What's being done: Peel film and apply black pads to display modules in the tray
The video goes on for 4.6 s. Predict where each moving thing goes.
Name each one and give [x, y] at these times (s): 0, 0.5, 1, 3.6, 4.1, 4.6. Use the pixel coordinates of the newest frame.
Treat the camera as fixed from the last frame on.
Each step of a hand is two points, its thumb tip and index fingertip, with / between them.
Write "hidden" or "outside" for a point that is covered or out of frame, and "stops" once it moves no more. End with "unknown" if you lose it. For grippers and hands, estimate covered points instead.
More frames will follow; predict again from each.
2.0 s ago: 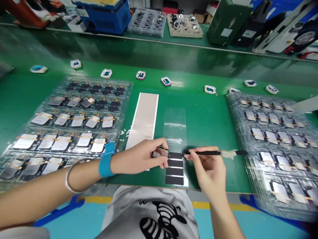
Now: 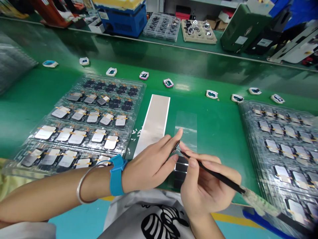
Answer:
black tweezers with taped handle: [234, 185] [231, 185] [227, 185] hidden [261, 167] [236, 157]
small silver-backed display module: [175, 147] [175, 147] [175, 145] [128, 104] stops
small silver-backed display module: [103, 100] [103, 100] [103, 100] hidden hidden [117, 93]
left hand: [178, 155]/[186, 130] [177, 152]/[183, 129] [174, 149]/[183, 131] [114, 102]/[98, 106] [110, 102]/[100, 101] [119, 100]/[109, 99]

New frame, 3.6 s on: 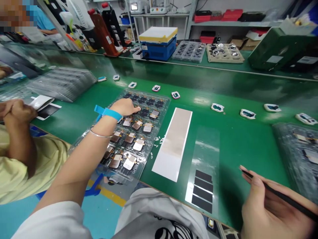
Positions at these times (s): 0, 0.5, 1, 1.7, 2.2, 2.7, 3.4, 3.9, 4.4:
black tweezers with taped handle: hidden [305, 205] [269, 185] [255, 193] [282, 207] [277, 220] [267, 215] [265, 217] [261, 221]
small silver-backed display module: hidden hidden [150, 106] [201, 180] [198, 179] [200, 168] stops
left hand: [143, 112]/[132, 113] [141, 112]/[133, 109] [150, 111]/[143, 110] [200, 188]/[200, 188] [203, 182]/[211, 183] [201, 172]/[213, 158] [200, 172]/[213, 154] [199, 169]/[212, 154] [198, 171]/[212, 156]

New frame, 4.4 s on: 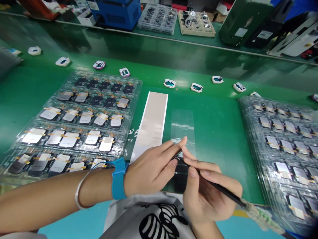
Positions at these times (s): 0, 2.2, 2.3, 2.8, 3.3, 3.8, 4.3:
black tweezers with taped handle: [236, 199] [239, 166] [245, 167] [224, 161] [225, 161] [241, 173] [248, 198]
small silver-backed display module: [177, 154] [107, 99] stops
small silver-backed display module: [81, 97] [81, 97] [73, 92] [175, 175] [176, 166] [179, 152] [174, 155]
left hand: [176, 160]/[190, 140] [85, 93]/[78, 91] [82, 91]/[79, 90] [181, 179]/[179, 179] [181, 169]/[179, 171] [179, 158]/[174, 163] [178, 159]/[180, 158]
right hand: [189, 171]/[205, 176] [215, 154]/[231, 161] [218, 155]/[233, 160] [200, 158]/[206, 156] [201, 158]/[208, 157] [214, 164]/[221, 164] [199, 173]/[216, 179]

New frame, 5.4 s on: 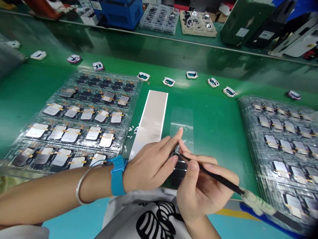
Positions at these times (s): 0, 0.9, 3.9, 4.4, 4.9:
black tweezers with taped handle: [234, 187] [231, 191] hidden hidden [229, 156]
small silver-backed display module: [175, 149] [175, 148] [96, 97] stops
small silver-backed display module: [68, 92] [68, 92] hidden [55, 93] [84, 103]
left hand: [177, 157]/[186, 130] [175, 153]/[187, 131] [73, 94]/[74, 91] [68, 103]/[71, 98] [87, 104]/[93, 94]

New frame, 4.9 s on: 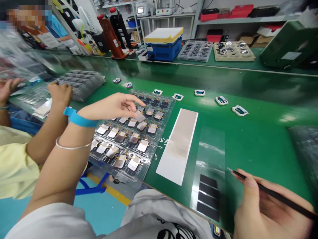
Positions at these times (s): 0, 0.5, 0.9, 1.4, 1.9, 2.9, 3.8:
black tweezers with taped handle: [276, 195] [272, 201] [266, 197] [271, 200] [278, 210] [270, 216] [267, 214]
small silver-backed display module: [140, 116] [210, 200] [211, 192] [211, 190] [215, 174] [206, 163] [206, 161]
left hand: [139, 116]/[142, 110] [205, 202]/[203, 201] [206, 194]/[205, 194] [208, 192]/[205, 194] [207, 178]/[200, 178] [204, 170]/[214, 151] [202, 166]/[213, 150]
right hand: [241, 176]/[260, 183] [234, 188]/[242, 188] [232, 188]/[240, 188] [238, 188]/[247, 190] [247, 192]/[254, 197] [215, 179]/[237, 186] [213, 178]/[234, 184]

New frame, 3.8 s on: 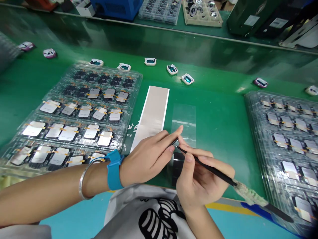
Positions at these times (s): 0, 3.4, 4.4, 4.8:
black tweezers with taped handle: [230, 181] [243, 163] [228, 161] [229, 162]
small silver-backed display module: [174, 143] hidden [80, 90] [80, 90]
small silver-backed display module: [85, 112] [107, 116] [176, 171] [177, 170]
left hand: [173, 146]/[184, 127] [106, 120]/[111, 115] [179, 172]/[182, 171] [179, 172]/[182, 170]
right hand: [184, 156]/[202, 160] [210, 149]/[227, 151] [202, 160]/[209, 158] [205, 160]/[212, 159]

